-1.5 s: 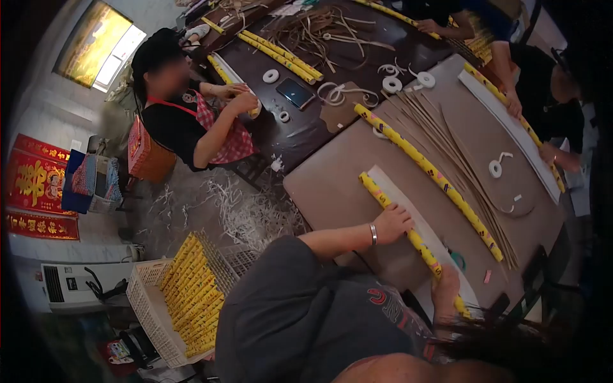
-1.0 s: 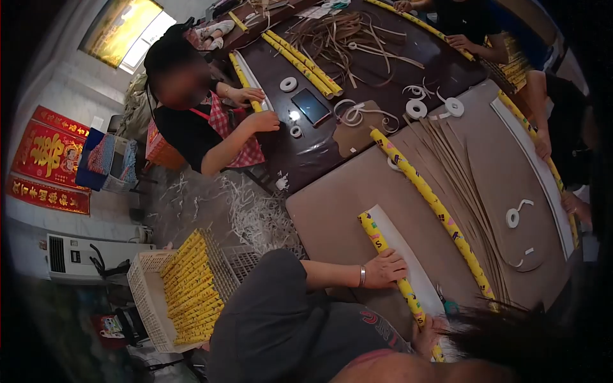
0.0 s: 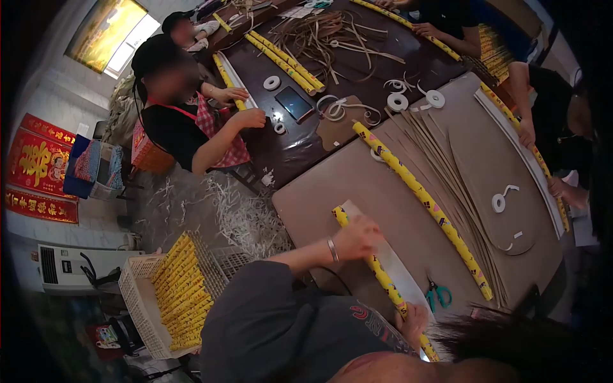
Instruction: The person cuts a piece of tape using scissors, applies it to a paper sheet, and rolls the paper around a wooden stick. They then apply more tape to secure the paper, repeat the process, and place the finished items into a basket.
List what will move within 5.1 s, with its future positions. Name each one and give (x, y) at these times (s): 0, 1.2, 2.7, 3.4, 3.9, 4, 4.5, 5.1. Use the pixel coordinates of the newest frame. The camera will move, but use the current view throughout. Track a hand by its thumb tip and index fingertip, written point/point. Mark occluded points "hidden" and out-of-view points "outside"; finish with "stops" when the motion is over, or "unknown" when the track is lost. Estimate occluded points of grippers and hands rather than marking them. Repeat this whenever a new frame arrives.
stick wrapped in yellow patterned paper: (385, 279) (385, 286) (387, 286) (392, 298) (391, 285) (392, 276) (392, 271) (395, 273)
teal-handled scissors: (435, 290) (435, 290) (435, 290) (436, 292) (447, 282) stops
left hand: (374, 253)/(382, 239) (376, 288)/(383, 282) (377, 281)/(383, 276) (375, 286)/(386, 275) (376, 278)/(384, 268) (378, 268)/(384, 258) (378, 252)/(379, 236) (363, 208)/(359, 188)
right hand: (398, 314)/(407, 306) (393, 312)/(402, 306) (393, 309)/(402, 302) (440, 300)/(445, 295) (424, 306)/(430, 300) (410, 313)/(417, 307) (411, 309)/(422, 302) (411, 310)/(422, 302)

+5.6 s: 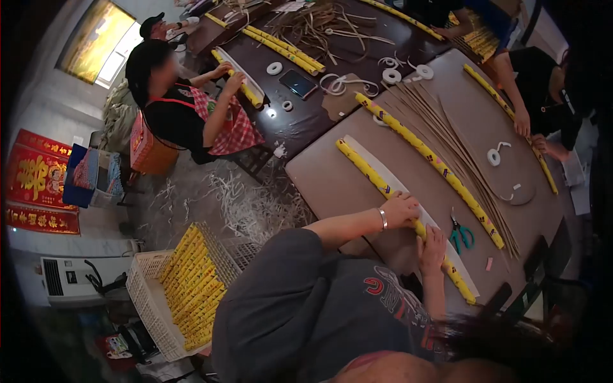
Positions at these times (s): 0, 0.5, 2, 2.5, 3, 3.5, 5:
left hand: (411, 225)/(414, 218) (411, 225)/(415, 217) (400, 220)/(402, 209) (399, 220)/(404, 209) (399, 219)/(407, 210) (398, 219)/(407, 210) (363, 159)/(361, 144)
right hand: (420, 240)/(429, 226) (419, 238)/(427, 227) (424, 245)/(433, 236) (424, 245)/(433, 235) (427, 249)/(436, 240) (428, 252)/(438, 244) (426, 270)/(441, 261)

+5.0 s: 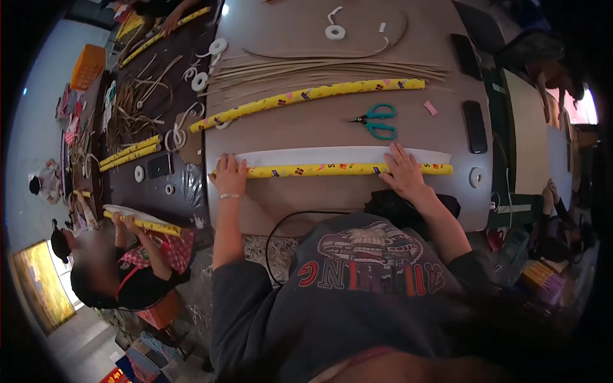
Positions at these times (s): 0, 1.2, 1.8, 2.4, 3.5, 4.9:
white tape roll: (222, 124) (222, 124) (221, 120) (229, 133) (241, 103) hidden
left hand: (244, 164)/(232, 155) (235, 147)/(226, 141) (228, 128)/(221, 119) (234, 134)/(229, 134) (243, 91)/(238, 100) (261, 115)/(259, 116)
right hand: (382, 176)/(387, 156) (376, 177)/(374, 161) unknown

